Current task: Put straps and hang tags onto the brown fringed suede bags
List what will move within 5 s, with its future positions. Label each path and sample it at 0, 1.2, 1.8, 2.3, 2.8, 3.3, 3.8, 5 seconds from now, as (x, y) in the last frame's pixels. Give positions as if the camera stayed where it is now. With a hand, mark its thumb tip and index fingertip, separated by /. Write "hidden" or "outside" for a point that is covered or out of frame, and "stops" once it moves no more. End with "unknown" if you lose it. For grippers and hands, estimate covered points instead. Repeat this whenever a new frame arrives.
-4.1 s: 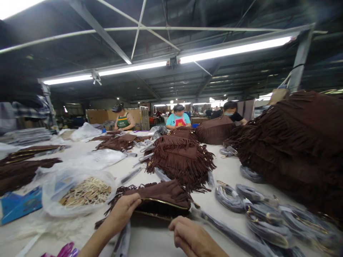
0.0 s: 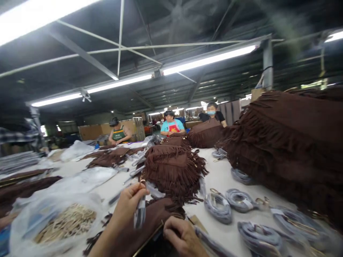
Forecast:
brown fringed suede bag: (147, 225) (135, 231) (133, 233) (135, 233) (135, 235) (140, 238) (140, 235) (132, 238)
coiled strap in plastic wrap: (140, 211) (154, 241) (140, 250) (155, 248) outside outside outside (133, 252)
left hand: (150, 190)/(147, 196) (156, 221)/(159, 230) (150, 212)/(147, 226) (152, 220)/(155, 228) (149, 238)/(159, 235) outside/(156, 251) outside/(150, 249) (167, 243)/(168, 255)
right hand: (167, 231)/(166, 238) (161, 235)/(162, 241) (159, 237)/(162, 245) (161, 237)/(161, 243) (159, 246)/(160, 254) (162, 255)/outside (161, 249)/outside (171, 214)/(172, 226)

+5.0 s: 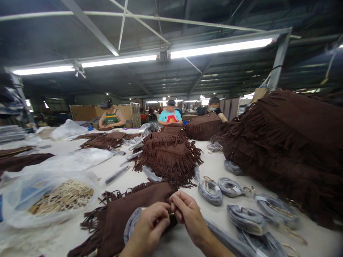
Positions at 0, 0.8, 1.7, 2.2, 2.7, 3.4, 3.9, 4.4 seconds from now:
coiled strap in plastic wrap: (135, 225) (135, 229) (132, 236) (132, 236) (132, 237) (150, 235) hidden hidden
left hand: (167, 219)/(168, 228) (169, 213)/(164, 223) (162, 213)/(162, 224) (160, 216)/(162, 227) (159, 215)/(162, 224) (122, 249)/(135, 221) (126, 224)/(134, 225) (124, 240)/(132, 232)
right hand: (173, 195)/(172, 204) (168, 203)/(166, 206) (164, 211)/(165, 217) (166, 216)/(165, 223) (166, 215)/(163, 223) (157, 251)/(158, 251) unknown

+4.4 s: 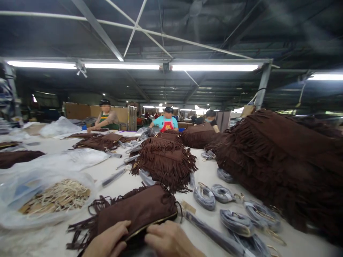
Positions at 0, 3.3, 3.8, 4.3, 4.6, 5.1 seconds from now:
brown fringed suede bag: hidden (164, 150) (159, 148) (160, 177) (175, 189) (174, 190)
right hand: (151, 237)/(150, 241) (171, 162)/(168, 162) (156, 149)/(153, 149) (187, 186)/(181, 186) (201, 179)/(196, 182) (198, 216)/(188, 202)

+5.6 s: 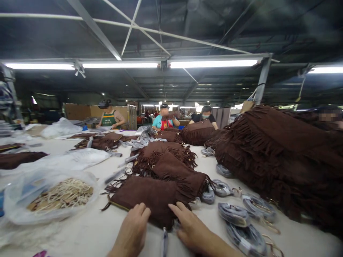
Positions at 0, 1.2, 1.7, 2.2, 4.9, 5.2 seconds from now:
brown fringed suede bag: (147, 198) (153, 207) (149, 203) (150, 202) (145, 205) (145, 205)
kraft hang tag with string: hidden hidden hidden hidden (131, 191) (170, 199)
left hand: (142, 223)/(150, 220) (137, 240)/(142, 234) (134, 237)/(143, 228) (138, 241)/(144, 235) (126, 186)/(122, 192) (163, 199)/(169, 213)

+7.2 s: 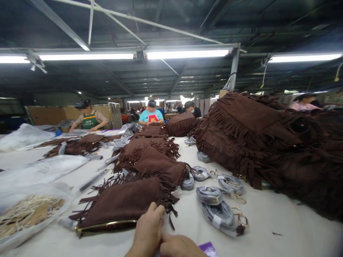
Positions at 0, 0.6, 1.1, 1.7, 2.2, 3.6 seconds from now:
left hand: (156, 222)/(164, 219) (154, 229)/(149, 240) (150, 242)/(150, 245) (149, 247)/(152, 233) (150, 225)/(155, 229) (143, 217)/(149, 218)
right hand: outside (166, 222)/(162, 227) (162, 231)/(161, 238) (162, 228)/(160, 234) (160, 232)/(158, 237) (156, 213)/(151, 216)

